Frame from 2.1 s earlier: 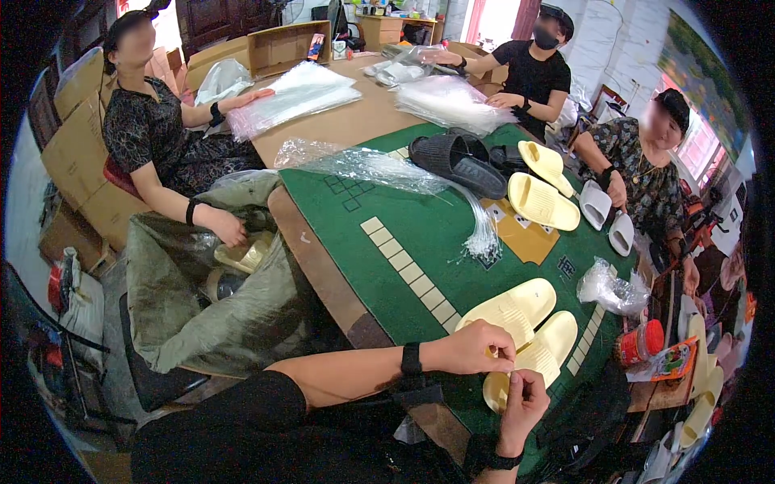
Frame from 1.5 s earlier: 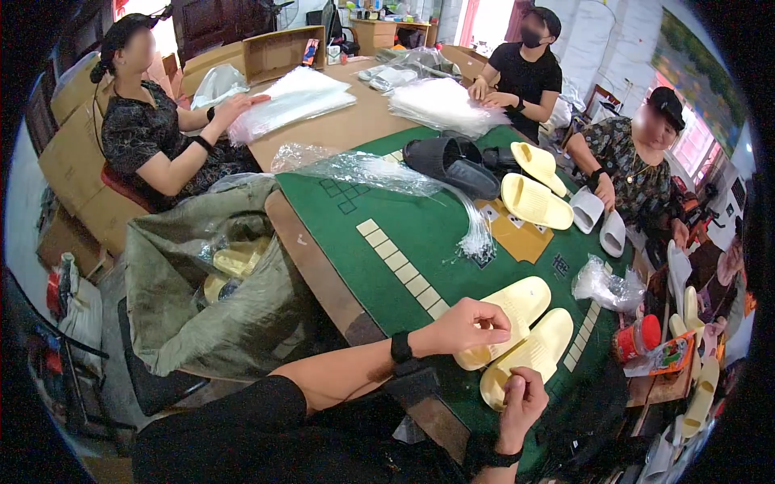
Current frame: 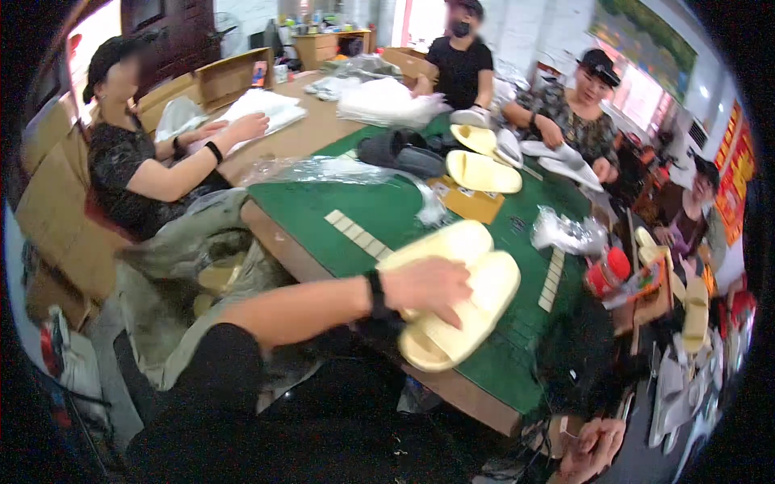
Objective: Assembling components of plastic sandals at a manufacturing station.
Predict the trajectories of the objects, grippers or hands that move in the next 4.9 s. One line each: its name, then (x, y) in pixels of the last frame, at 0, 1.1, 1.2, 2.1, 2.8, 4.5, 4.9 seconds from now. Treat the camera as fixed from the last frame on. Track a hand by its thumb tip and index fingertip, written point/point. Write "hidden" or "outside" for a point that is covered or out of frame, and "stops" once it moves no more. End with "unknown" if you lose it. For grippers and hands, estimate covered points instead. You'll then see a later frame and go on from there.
yellow plastic sandal: (434, 252) (236, 136) stops
yellow plastic sandal: (470, 312) (221, 125) stops
white ribbed plastic sandal: hidden (701, 364) (715, 377) hidden (439, 288) (478, 285) (447, 265)
white ribbed plastic sandal: hidden (675, 347) (688, 359) (709, 321) (425, 356) (458, 356) (485, 293)
left hand: (454, 317)/(453, 289) (425, 357)/(441, 340) (425, 357)/(441, 340) (435, 361)/(449, 342) (355, 291)/(357, 270) (453, 306)/(467, 259) (433, 263)/(432, 248)
right hand: (614, 428)/(601, 429) (691, 385)/(700, 377) (687, 385)/(700, 375) unknown

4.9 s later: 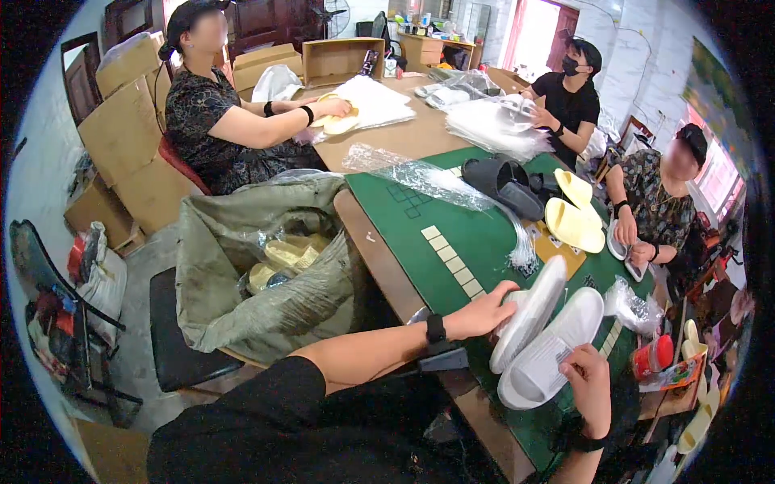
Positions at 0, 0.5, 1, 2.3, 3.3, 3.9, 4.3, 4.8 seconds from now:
white ribbed plastic sandal: (529, 312) (522, 310) (530, 316) (521, 332) stops
white ribbed plastic sandal: (552, 348) (551, 358) (542, 360) (550, 365) stops
thin clear plastic tie: hidden (549, 317) hidden (549, 335) (587, 292) (575, 299) (601, 295) (575, 318)
left hand: (515, 306)/(517, 290) (522, 309)/(515, 302) (533, 339)/(534, 322) (538, 292)/(541, 304) (542, 299)/(539, 296) (531, 293)/(530, 288) unknown
right hand: (562, 371)/(567, 367) (566, 372)/(569, 372) (558, 368)/(559, 367) (559, 366)/(562, 362) (628, 291)/(631, 291) (603, 304)/(605, 307) (609, 302)/(608, 306) (584, 321)/(584, 322)

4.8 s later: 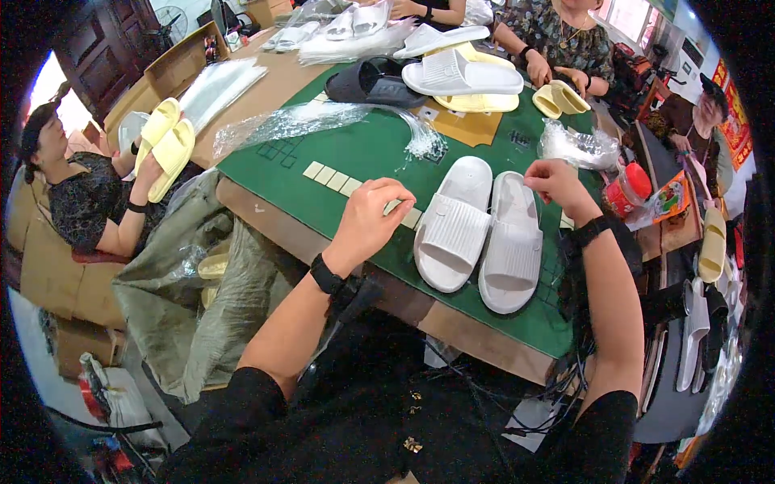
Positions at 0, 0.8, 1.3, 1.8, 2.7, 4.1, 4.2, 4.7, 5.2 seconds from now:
white ribbed plastic sandal: (454, 224) (457, 221) (456, 217) (452, 193) stops
thin clear plastic tie: (516, 181) (495, 214) (498, 217) (494, 219) (511, 224) (499, 227) stops
left hand: (409, 204)/(408, 199) (428, 273)/(439, 263) (440, 275)/(449, 270) (481, 324)/(489, 315) (508, 293)/(511, 288) (492, 221)/(494, 220) stops
right hand: (527, 181)/(529, 183) (502, 214)/(505, 215) (504, 217)/(504, 220) (501, 222)/(500, 221) (512, 207)/(511, 205) (502, 232)/(502, 235) stops

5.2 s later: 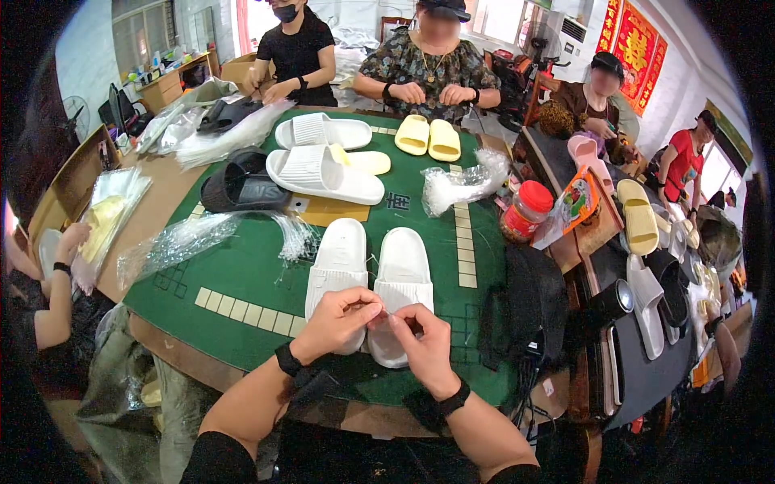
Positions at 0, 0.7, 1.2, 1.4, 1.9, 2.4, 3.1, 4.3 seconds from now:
left hand: (378, 309)/(383, 310) (382, 313)/(383, 313) (372, 302)/(372, 300) stops

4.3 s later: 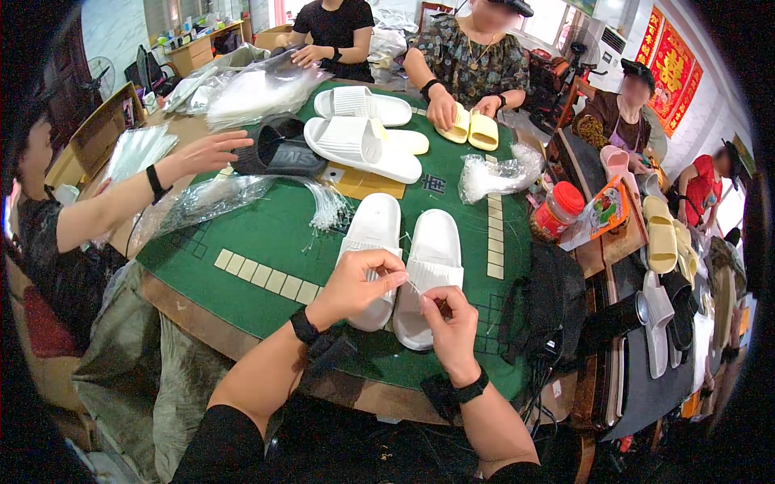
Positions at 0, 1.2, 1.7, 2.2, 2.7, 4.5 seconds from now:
white ribbed plastic sandal: (372, 249) (372, 249) (368, 267) (361, 291) (174, 198) (174, 201)
white ribbed plastic sandal: (431, 273) (431, 273) (431, 273) (418, 332) (224, 173) (222, 174)
left hand: (403, 279)/(401, 277) (366, 256)/(369, 259) (395, 251)/(395, 231) (404, 338)/(393, 312) (253, 237)/(255, 202) (383, 365)/(392, 350)
right hand: (423, 301)/(426, 300) (379, 349)/(375, 338) (553, 297)/(548, 253) (505, 253)/(499, 254) (487, 258)/(484, 258) unknown

